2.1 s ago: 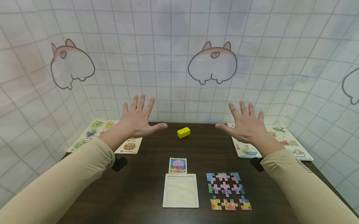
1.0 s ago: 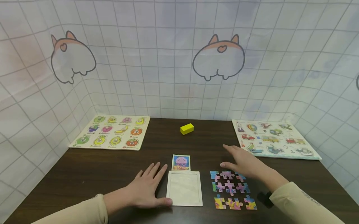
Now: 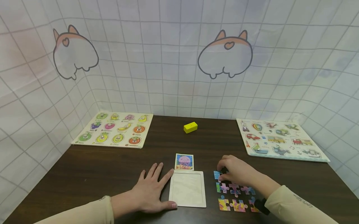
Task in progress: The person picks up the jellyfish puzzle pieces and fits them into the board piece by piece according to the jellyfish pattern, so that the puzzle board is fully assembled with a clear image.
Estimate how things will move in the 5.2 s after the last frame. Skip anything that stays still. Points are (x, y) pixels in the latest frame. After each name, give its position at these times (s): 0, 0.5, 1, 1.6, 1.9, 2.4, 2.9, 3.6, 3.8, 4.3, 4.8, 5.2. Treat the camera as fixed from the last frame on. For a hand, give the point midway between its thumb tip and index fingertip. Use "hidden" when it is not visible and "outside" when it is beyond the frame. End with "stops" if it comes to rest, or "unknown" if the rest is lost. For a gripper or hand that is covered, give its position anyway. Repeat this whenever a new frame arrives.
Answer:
blue corner puzzle piece: (218, 175) (217, 175) (212, 171) (182, 178) (179, 176) stops
right hand: (216, 173) (215, 173) (210, 167) (183, 173) (180, 172) (180, 174) (183, 181) (185, 182) (184, 183) (184, 178) (209, 166) (225, 168)

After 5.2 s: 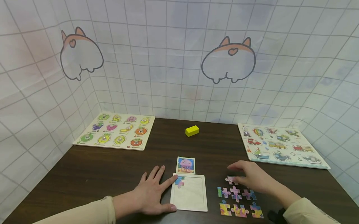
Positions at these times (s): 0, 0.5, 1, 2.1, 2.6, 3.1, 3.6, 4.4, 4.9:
pink jellyfish head puzzle piece: (231, 180) (232, 179) (230, 178) (194, 180) (188, 181) stops
right hand: (227, 172) (230, 178) (229, 176) (194, 175) (189, 177) (189, 178) (190, 178) (191, 181) (192, 181)

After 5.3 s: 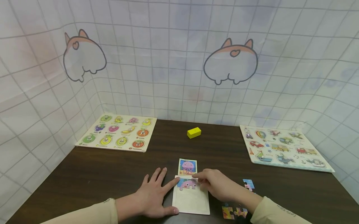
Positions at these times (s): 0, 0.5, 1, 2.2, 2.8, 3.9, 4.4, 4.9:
blue and pink corner puzzle piece: (248, 184) (248, 184) (248, 184) (241, 176) (210, 177) (200, 185) stops
right hand: (196, 180) (222, 175) (246, 176) (235, 172) (208, 172) (200, 181) stops

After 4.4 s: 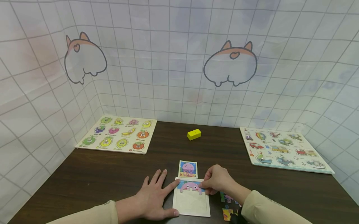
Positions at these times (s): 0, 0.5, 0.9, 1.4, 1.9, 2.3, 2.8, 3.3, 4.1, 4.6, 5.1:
green and pink edge puzzle piece: (225, 198) (225, 198) (225, 198) (225, 198) (225, 198) (225, 198) (225, 198) (224, 195) (214, 189) (195, 190) (182, 194)
right hand: (200, 183) (200, 183) (200, 183) (200, 183) (200, 182) (213, 181) (222, 190) (222, 193) (212, 184) (195, 185) (184, 189)

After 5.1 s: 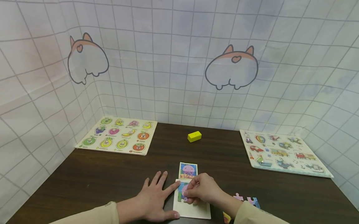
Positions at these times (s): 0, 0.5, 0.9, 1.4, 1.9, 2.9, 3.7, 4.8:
right hand: (184, 191) (184, 191) (185, 192) (185, 192) (185, 192) (184, 190) (185, 200) (180, 205)

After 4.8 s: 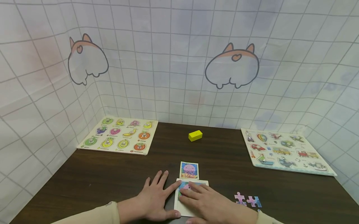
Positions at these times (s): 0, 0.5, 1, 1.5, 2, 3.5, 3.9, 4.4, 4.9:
right hand: (181, 204) (182, 202) (188, 190) (185, 191) (186, 191) (213, 184) (235, 188) (235, 193) (233, 192)

